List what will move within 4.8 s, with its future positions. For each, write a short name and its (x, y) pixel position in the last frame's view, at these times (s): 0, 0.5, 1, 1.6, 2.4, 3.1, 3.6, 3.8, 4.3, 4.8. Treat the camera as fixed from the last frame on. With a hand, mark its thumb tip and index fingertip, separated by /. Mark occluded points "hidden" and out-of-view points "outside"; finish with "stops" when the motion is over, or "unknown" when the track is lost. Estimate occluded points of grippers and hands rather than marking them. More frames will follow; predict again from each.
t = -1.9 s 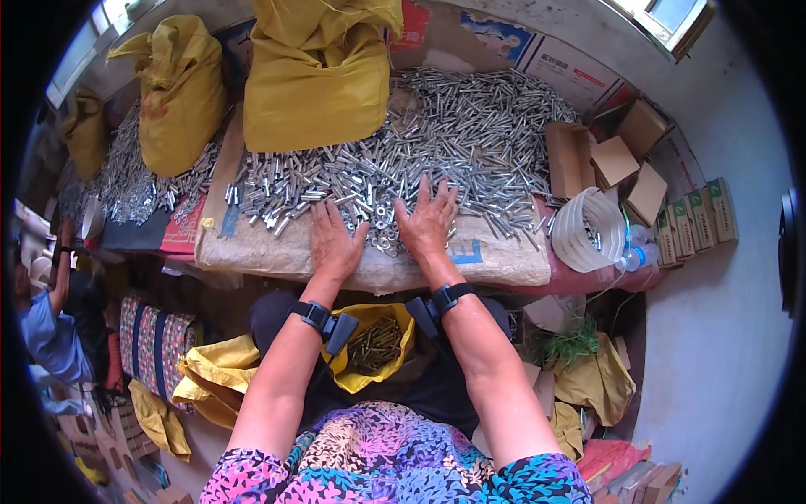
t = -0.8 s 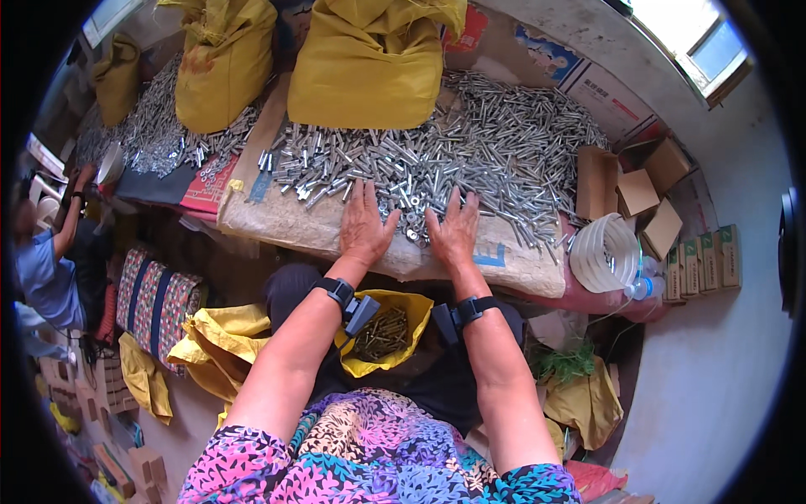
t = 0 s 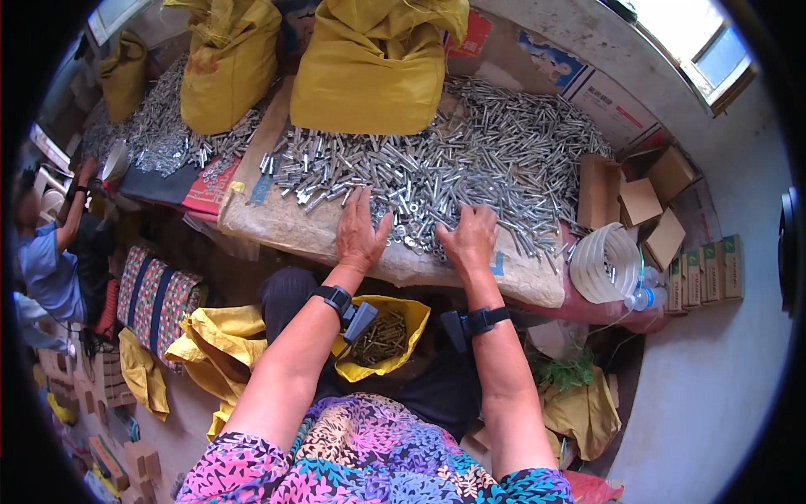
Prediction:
bunch of silver sleeved anchor bolts: hidden hidden hidden hidden hidden hidden hidden (368, 244) (381, 267) (385, 260)
silver bolt: hidden hidden hidden (449, 188) (404, 221) (421, 222) (399, 235) (395, 246) (388, 272) hidden
left hand: (388, 216)/(365, 188) (387, 214)/(365, 188) (381, 216)/(363, 191) (388, 204)/(382, 195) (387, 223)/(389, 223) (379, 205)/(375, 198) (386, 239)/(387, 235) (383, 251)/(385, 250) (383, 262)/(382, 270) (381, 245)/(390, 251)
right hand: (443, 226)/(461, 212) (441, 210)/(458, 200) (458, 197)/(466, 194) (449, 192)/(443, 191) (413, 222)/(409, 223) (426, 212)/(415, 215) (403, 245)/(401, 233) (401, 254)/(400, 243) (391, 277)/(390, 271) (411, 240)/(416, 230)

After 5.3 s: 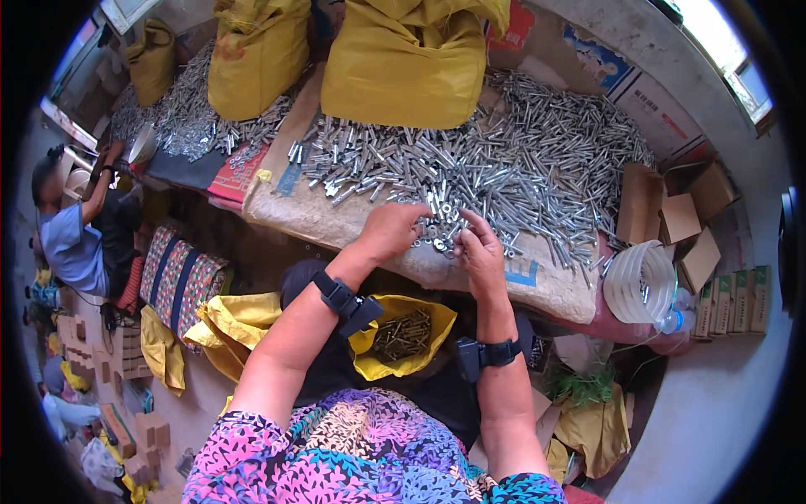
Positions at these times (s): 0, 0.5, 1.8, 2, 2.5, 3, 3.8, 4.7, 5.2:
bunch of silver sleeved anchor bolts: (417, 244) (419, 226) hidden hidden (405, 232) (391, 233) hidden (405, 260) (392, 218)
silver bolt: (461, 231) (467, 235) (460, 226) (451, 227) (438, 242) hidden hidden hidden hidden
left hand: (421, 228)/(427, 215) (419, 213)/(418, 223) (432, 217)/(434, 205) (433, 230)/(434, 220) (428, 234)/(428, 235) (398, 209)/(402, 214) (423, 212)/(412, 204) (409, 233)/(408, 247) (413, 219)/(411, 220)
right hand: (464, 232)/(459, 214) (463, 237)/(473, 232) (463, 234)/(461, 226) (459, 238)/(459, 225) (436, 249)/(442, 231) (457, 240)/(451, 225) (468, 225)/(471, 218) (420, 261)/(421, 248) (479, 244)/(482, 238)

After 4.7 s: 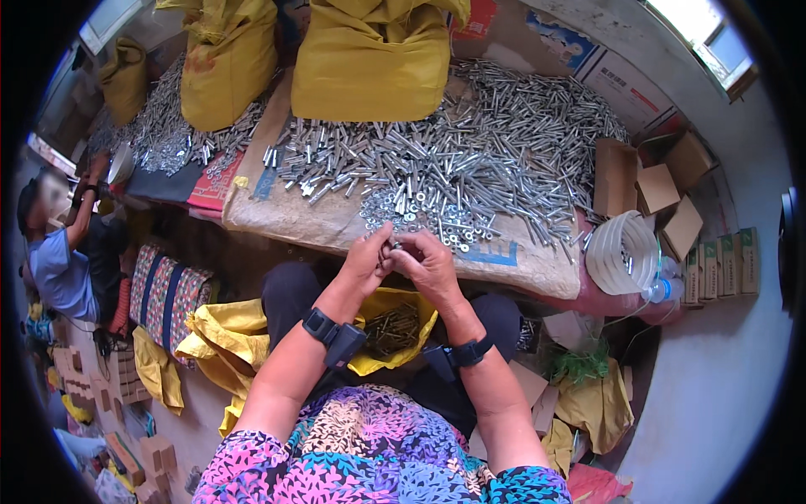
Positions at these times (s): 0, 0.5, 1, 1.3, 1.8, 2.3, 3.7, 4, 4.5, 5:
bunch of silver sleeved anchor bolts: (384, 252) (368, 212) (383, 225) (392, 232) (375, 233) (389, 245) hidden hidden (412, 238) (398, 227)
handful of bare silver bolts: hidden hidden hidden hidden hidden hidden (497, 186) (498, 185) (484, 189) (454, 194)
left hand: (386, 225)/(386, 238) (389, 211)/(387, 212) (400, 203)/(391, 197) (405, 233)/(403, 227) (395, 231)/(394, 238) (397, 225)/(401, 230) (413, 201)/(394, 195) (407, 207)/(403, 198) (420, 239)/(416, 229) (418, 222)/(418, 232)
right hand: (399, 250)/(398, 238) (456, 230)/(458, 223) (454, 223)/(454, 216) (434, 232)/(433, 225) (412, 243)/(416, 231) (454, 220)/(466, 194) (500, 180)/(497, 170) (502, 181)/(499, 168) (486, 186)/(485, 171) (454, 193)/(448, 180)

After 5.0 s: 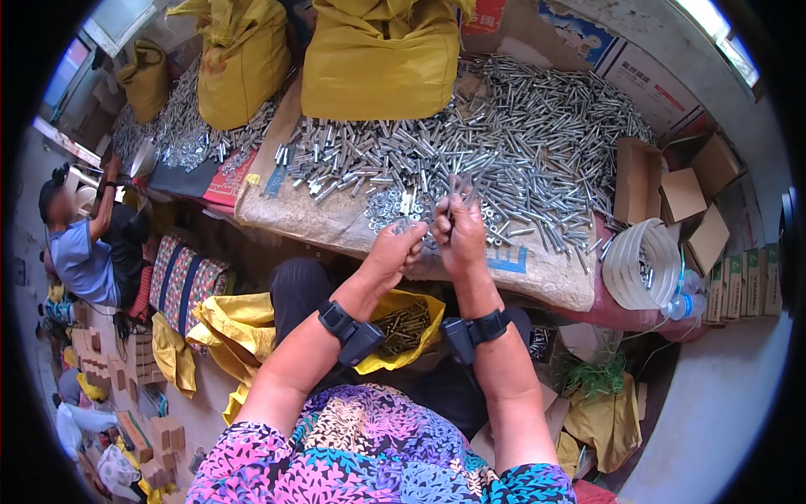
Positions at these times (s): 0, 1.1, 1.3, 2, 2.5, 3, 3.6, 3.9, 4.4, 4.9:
bunch of silver sleeved anchor bolts: (402, 228) (403, 177) (395, 216) (392, 234) (390, 233) (381, 225) (374, 223) (373, 217) (373, 175) (359, 217)
handful of bare silver bolts: (460, 195) (475, 195) (469, 199) (458, 199) (451, 203) (426, 214) (433, 210) (429, 214) (439, 208) (426, 214)
left hand: (422, 224)/(422, 233) (415, 183)/(408, 186) (402, 197)/(403, 199) (396, 214)/(401, 211) (394, 212)/(401, 211) (381, 201)/(388, 206) (382, 204)/(382, 214) (384, 201)/(383, 206) (381, 184)/(368, 177) (361, 203)/(362, 207)
right hand: (459, 194)/(454, 180) (463, 191)/(463, 190) (454, 195)/(456, 195) (444, 198)/(451, 195) (439, 201)/(443, 198) (415, 217)/(420, 216) (421, 210)/(422, 210) (418, 213)/(416, 214) (425, 209)/(423, 207) (414, 219)/(417, 222)

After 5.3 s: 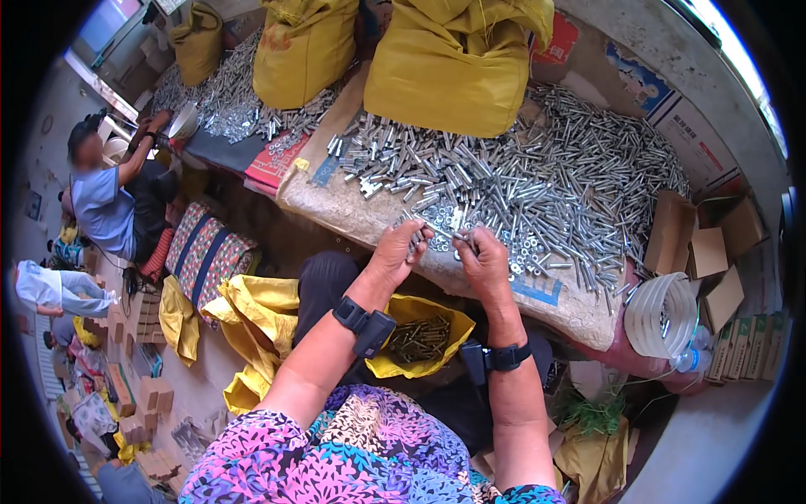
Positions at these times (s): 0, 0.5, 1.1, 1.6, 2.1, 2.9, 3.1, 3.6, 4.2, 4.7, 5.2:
bunch of silver sleeved anchor bolts: (413, 234) (406, 227) (415, 202) (415, 229) (407, 233) (417, 245) (420, 248) (418, 245) (402, 192) (404, 240) (406, 245)
handful of bare silver bolts: (467, 239) (480, 233) (486, 230) (492, 229) (482, 234) (493, 242) (487, 244) (463, 242) (468, 234) (484, 233) (457, 243)
left hand: (421, 222)/(423, 226) (407, 206)/(414, 211) (422, 213)/(409, 204) (432, 241)/(427, 235) (433, 240)/(429, 239) (421, 226)/(428, 233) (426, 230)/(432, 237) (418, 220)/(426, 227) (408, 200)/(396, 194) (422, 248)/(420, 244) (421, 238)/(420, 242)
right hand: (456, 240)/(464, 243) (469, 231)/(467, 229) (484, 223)/(477, 216) (473, 223)/(485, 219) (462, 229)/(479, 224) (473, 231)/(480, 228) (468, 231)/(476, 229) (446, 237)/(448, 234) (458, 232)/(452, 224) (476, 225)/(476, 223) (442, 242)/(445, 240)

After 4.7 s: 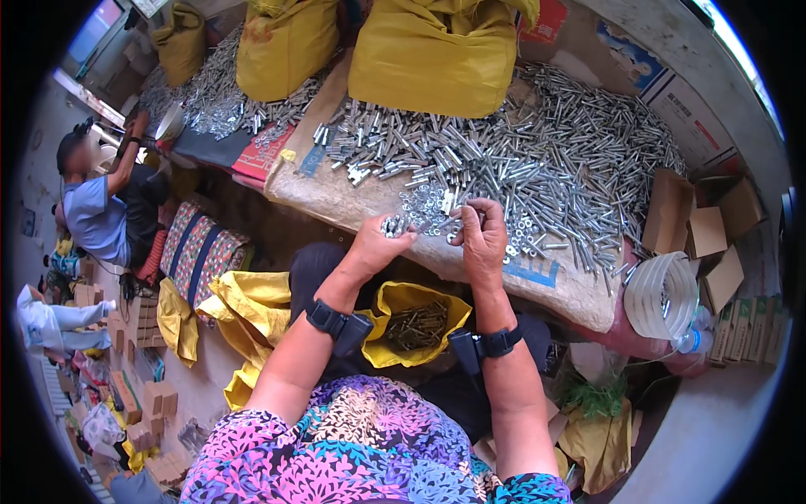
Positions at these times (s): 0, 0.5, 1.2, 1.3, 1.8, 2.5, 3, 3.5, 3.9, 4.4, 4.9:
bunch of silver sleeved anchor bolts: (394, 227) (396, 231) (383, 206) (382, 199) (402, 187) (388, 226) (393, 297) (392, 308) (402, 308) (407, 320) (401, 316)
handful of bare silver bolts: (476, 215) (448, 227) hidden hidden hidden hidden hidden hidden hidden hidden hidden
silver bolt: hidden hidden hidden hidden hidden (453, 246) (430, 304) (419, 313) (411, 316) hidden hidden
left hand: (413, 234)/(410, 229) (411, 223)/(410, 228) (380, 184)/(388, 183) (384, 183)/(389, 183) (408, 194)/(400, 186) (408, 237)/(406, 234) (412, 313)/(411, 308) (409, 313)/(409, 314) (409, 306)/(413, 309) (416, 315)/(422, 318) (414, 310)/(421, 314)
right hand: (467, 208)/(467, 205) (433, 226)/(436, 225) (446, 215)/(445, 216) (447, 215)/(446, 216) (450, 214)/(444, 213) (464, 238)/(470, 231) (452, 288)/(461, 281) (429, 314)/(430, 307) (409, 325)/(415, 321) (435, 305)/(435, 303) (438, 302)/(435, 303)

